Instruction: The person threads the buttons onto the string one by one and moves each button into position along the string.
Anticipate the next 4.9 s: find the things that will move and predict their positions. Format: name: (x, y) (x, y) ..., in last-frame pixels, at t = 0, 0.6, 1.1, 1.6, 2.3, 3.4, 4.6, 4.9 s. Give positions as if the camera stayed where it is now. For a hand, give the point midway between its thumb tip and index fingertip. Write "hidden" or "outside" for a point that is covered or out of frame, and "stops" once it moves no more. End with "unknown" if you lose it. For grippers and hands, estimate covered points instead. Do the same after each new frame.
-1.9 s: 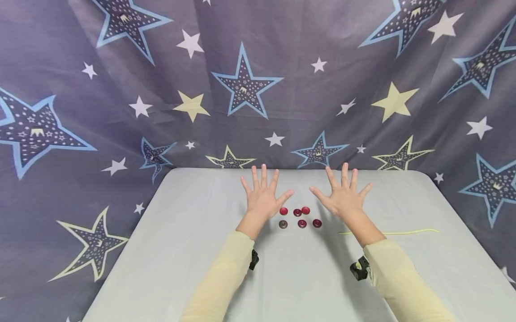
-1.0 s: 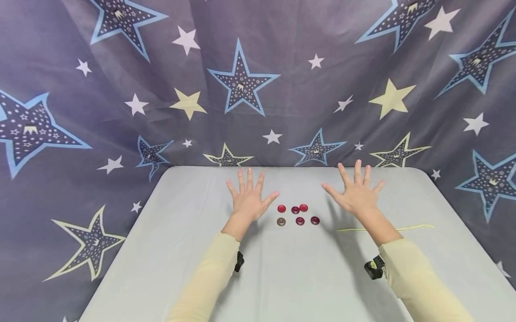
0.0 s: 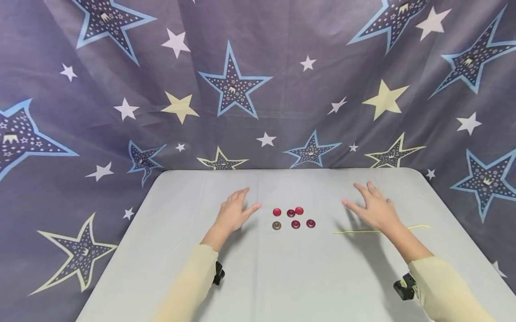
yellow string: (377, 232) (377, 232) (382, 234) (379, 233) (372, 233) (364, 235) (356, 231) (351, 231)
brown button: (277, 225) (277, 225) (277, 225) (277, 225) (275, 226) (274, 223) (280, 213) (281, 212)
left hand: (250, 195) (259, 218) (265, 225) (269, 225) (273, 225) (272, 223) (277, 212) (278, 211)
right hand: (343, 191) (335, 227) (332, 233) (331, 233) (326, 227) (317, 221) (300, 216) (294, 215)

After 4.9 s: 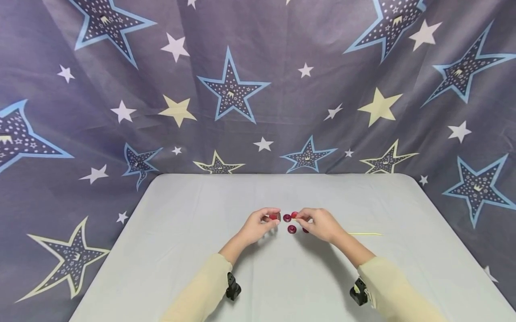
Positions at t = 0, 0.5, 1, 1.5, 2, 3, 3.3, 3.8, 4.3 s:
yellow string: (351, 233) (350, 233) (348, 233) (349, 234) (348, 234) (345, 235) (345, 235) (317, 238) (317, 238)
right hand: (291, 220) (288, 219) (285, 219) (282, 219) (281, 219) (276, 216) stops

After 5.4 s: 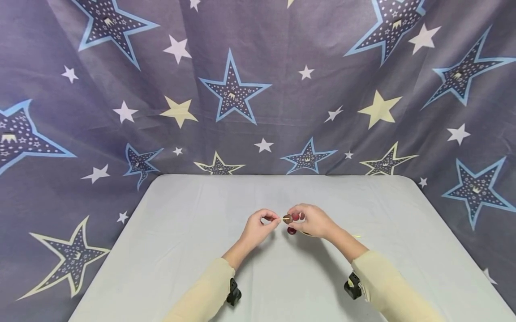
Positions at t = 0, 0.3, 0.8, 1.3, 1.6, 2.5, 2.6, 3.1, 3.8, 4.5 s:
yellow string: (314, 236) (314, 237) (319, 236) (318, 235) (318, 236) (319, 224) (320, 225) (322, 225) (325, 224) (326, 225)
brown button: (288, 219) (292, 220) (299, 221) (306, 223) (311, 222) (324, 223) (325, 224) (329, 223) (337, 223) (342, 224)
right hand: (283, 220) (287, 221) (294, 222) (302, 223) (306, 224) (318, 225) (319, 225) (323, 225) (331, 224) (337, 224)

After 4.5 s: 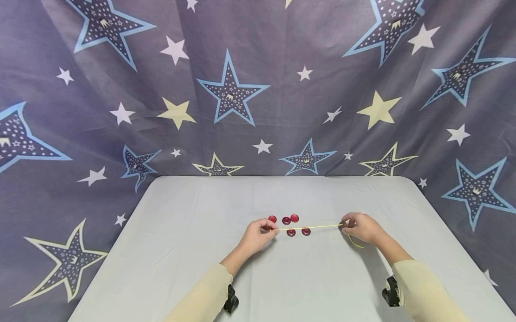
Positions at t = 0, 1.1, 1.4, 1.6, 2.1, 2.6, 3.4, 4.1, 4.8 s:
yellow string: (326, 226) (329, 229) (329, 229) (328, 230) (325, 230) (314, 232) (338, 229) stops
right hand: (337, 225) (343, 226) (338, 222) (332, 221) (319, 221) (305, 221) (288, 226) (283, 230) (288, 229)

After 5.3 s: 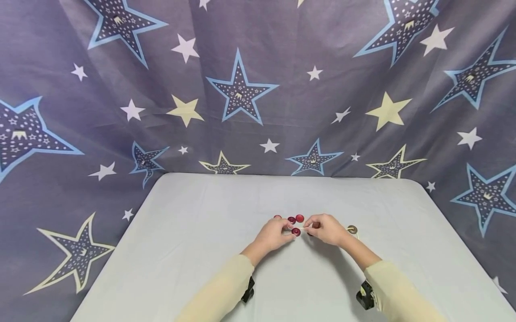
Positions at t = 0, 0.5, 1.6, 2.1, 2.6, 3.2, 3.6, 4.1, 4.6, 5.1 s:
yellow string: (346, 230) (325, 244) (326, 245) (325, 244) (327, 242) (326, 241) (346, 230) stops

